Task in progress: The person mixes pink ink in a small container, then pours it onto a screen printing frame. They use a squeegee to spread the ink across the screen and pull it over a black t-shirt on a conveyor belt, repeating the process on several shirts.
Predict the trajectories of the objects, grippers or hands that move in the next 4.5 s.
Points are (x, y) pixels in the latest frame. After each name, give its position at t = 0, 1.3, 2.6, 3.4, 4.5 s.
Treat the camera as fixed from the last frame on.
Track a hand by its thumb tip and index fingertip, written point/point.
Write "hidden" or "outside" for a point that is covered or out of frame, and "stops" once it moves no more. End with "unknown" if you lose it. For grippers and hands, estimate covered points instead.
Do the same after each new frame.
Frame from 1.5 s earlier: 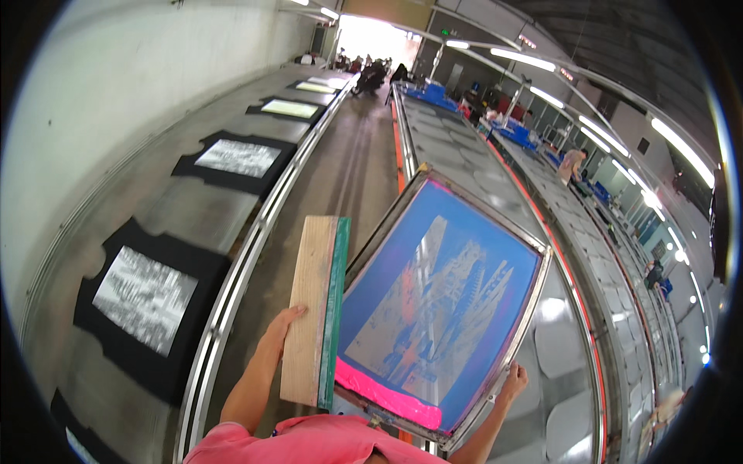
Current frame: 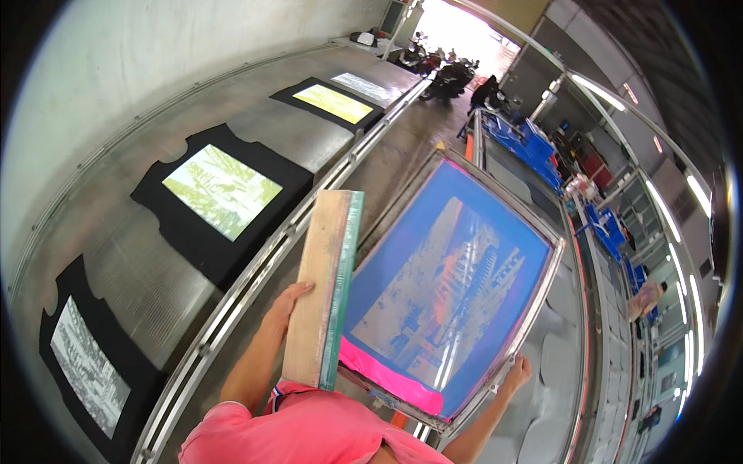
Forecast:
metal screen printing frame with blue mesh: (441, 290) (420, 106) (326, 132) (331, 117) (331, 118)
wooden squeegee with green blade: (323, 290) (379, 110) (336, 135) (358, 112) (367, 130)
left hand: (310, 283)/(321, 288) (375, 106)/(379, 110) (339, 129)/(333, 140) (361, 113)/(354, 114) (359, 140)/(355, 141)
right hand: (521, 354)/(514, 360) (477, 114)/(476, 118) (360, 95)/(360, 99) (364, 79)/(361, 81) (381, 119)/(374, 120)

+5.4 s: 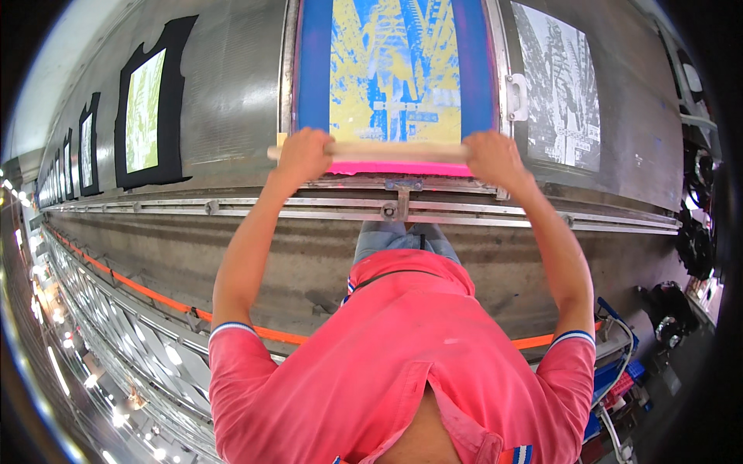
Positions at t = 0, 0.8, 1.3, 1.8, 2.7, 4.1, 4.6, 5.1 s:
wooden squeegee with green blade: (392, 152) (399, 132) outside outside (398, 68) (399, 100) outside outside
left hand: (322, 157)/(329, 149) (324, 134)/(329, 130) outside outside (329, 82)/(339, 59) (327, 111)/(330, 105) outside outside
right hand: (475, 159)/(473, 155) (469, 135)/(464, 129) outside outside (475, 83)/(468, 62) (480, 108)/(479, 99) outside outside

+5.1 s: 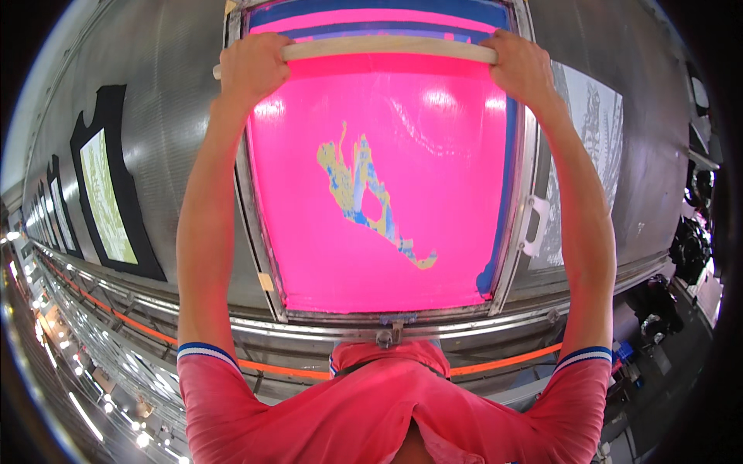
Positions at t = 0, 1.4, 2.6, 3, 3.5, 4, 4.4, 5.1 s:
metal screen printing frame with blue mesh: (383, 160) (383, 160) (383, 160) (383, 160) (383, 160) (375, 132) (382, 130) (382, 133)
wooden squeegee with green blade: (381, 48) (394, 220) (392, 190) (389, 298) (387, 285) (385, 291) (387, 292) (387, 305)
left hand: (280, 58)/(289, 44) (300, 229)/(308, 210) (292, 197)/(304, 170) (314, 301)/(321, 283) (331, 299)/(324, 282) (355, 300)/(361, 285) (356, 301)/(364, 286) (369, 312)/(379, 298)
right hand: (498, 59)/(486, 49) (493, 222)/(483, 209) (499, 201)/(491, 176) (472, 300)/(470, 283) (483, 275)/(498, 242) (528, 171)/(527, 167) (534, 171)/(530, 169) (539, 170)/(536, 168)

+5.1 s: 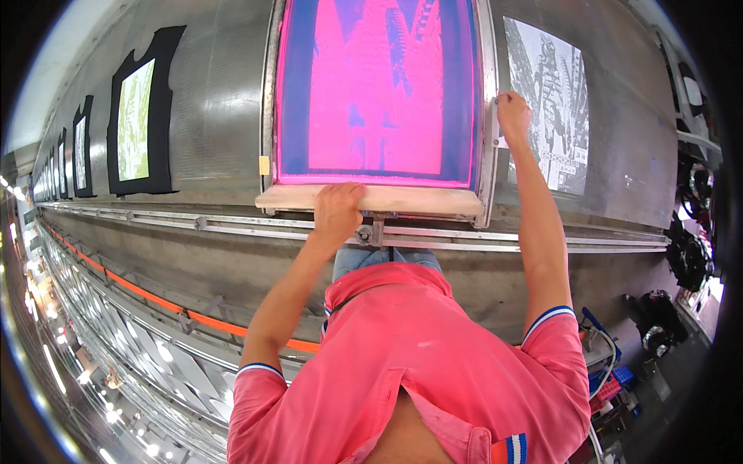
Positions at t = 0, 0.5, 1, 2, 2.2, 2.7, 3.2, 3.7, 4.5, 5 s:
metal screen printing frame with blue mesh: (378, 79) (380, 73) (383, 88) (383, 83) (381, 83) (305, 72) (199, 90) (159, 107) (151, 114) (153, 119)
wooden squeegee with green blade: (370, 200) (368, 156) outside (370, 170) (366, 206) (295, 203) (188, 192) (152, 189) (141, 188) (142, 190)
left hand: (353, 205)/(364, 190) (343, 153)/(345, 149) outside (359, 178)/(366, 156) (357, 216)/(363, 192) (292, 212)/(293, 193) (183, 198)/(181, 184) (137, 195)/(141, 185) (130, 192)/(133, 184) (134, 196)/(137, 186)
right hand: (503, 92)/(504, 97) (503, 94)/(503, 102) (509, 108)/(509, 115) (507, 91)/(510, 99) (511, 89)/(513, 97) (474, 65)/(481, 72) (284, 65)/(294, 65) (190, 100)/(197, 103) (177, 107)/(185, 110) (189, 105)/(197, 105)

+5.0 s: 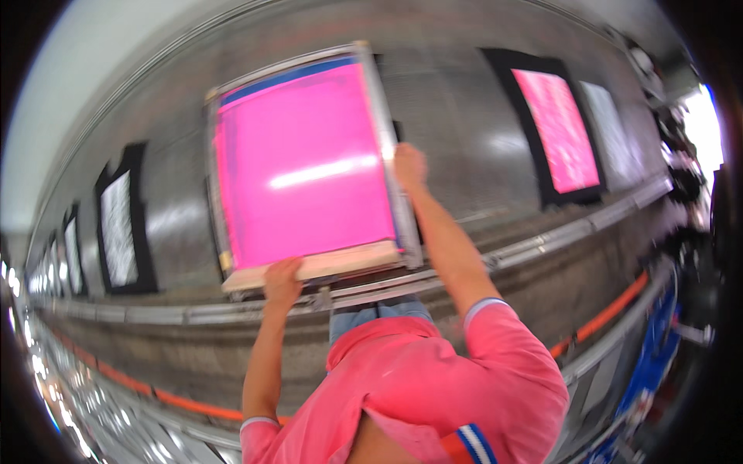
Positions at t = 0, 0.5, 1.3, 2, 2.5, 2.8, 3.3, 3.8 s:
wooden squeegee with green blade: (311, 267) (303, 192) (288, 92) (311, 241) (317, 269) (301, 172) (290, 83) (297, 132)
left hand: (293, 278)/(301, 262) (291, 202)/(298, 192) (243, 108)/(248, 102) (258, 258)/(264, 241) (263, 279)/(268, 264) (249, 192)/(255, 182) (243, 100)/(244, 95) (241, 149)/(249, 138)
right hand: (399, 149)/(400, 152) (364, 155)/(367, 152) (346, 78)/(343, 75) (379, 231)/(371, 220) (383, 258)/(375, 248) (364, 157)/(359, 154) (345, 69)/(343, 65) (357, 118)/(351, 113)

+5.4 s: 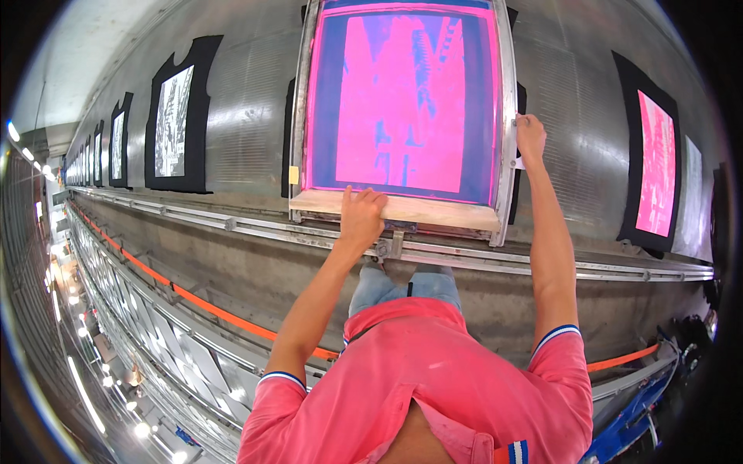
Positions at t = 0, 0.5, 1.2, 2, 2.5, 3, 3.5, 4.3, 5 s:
metal screen printing frame with blue mesh: (402, 97) (405, 99) (403, 99) (409, 101) (409, 98) (411, 98) (408, 97) (234, 96) (193, 118)
wooden squeegee with green blade: (395, 210) (397, 209) (396, 212) (402, 133) outside (407, 97) (388, 222) (221, 192) (179, 189)
left hand: (374, 213)/(385, 198) (377, 213)/(385, 199) (379, 215)/(389, 200) (374, 131)/(380, 124) outside (387, 100)/(399, 88) (376, 228)/(385, 208) (209, 196)/(212, 186) (169, 189)/(172, 183)
right hand: (520, 114)/(520, 118) (522, 117)/(522, 120) (523, 116)/(524, 119) (527, 122)/(529, 127) (530, 130)/(531, 136) (527, 118)/(531, 124) (535, 109)/(538, 118) (302, 78)/(314, 83) (222, 112)/(229, 116)

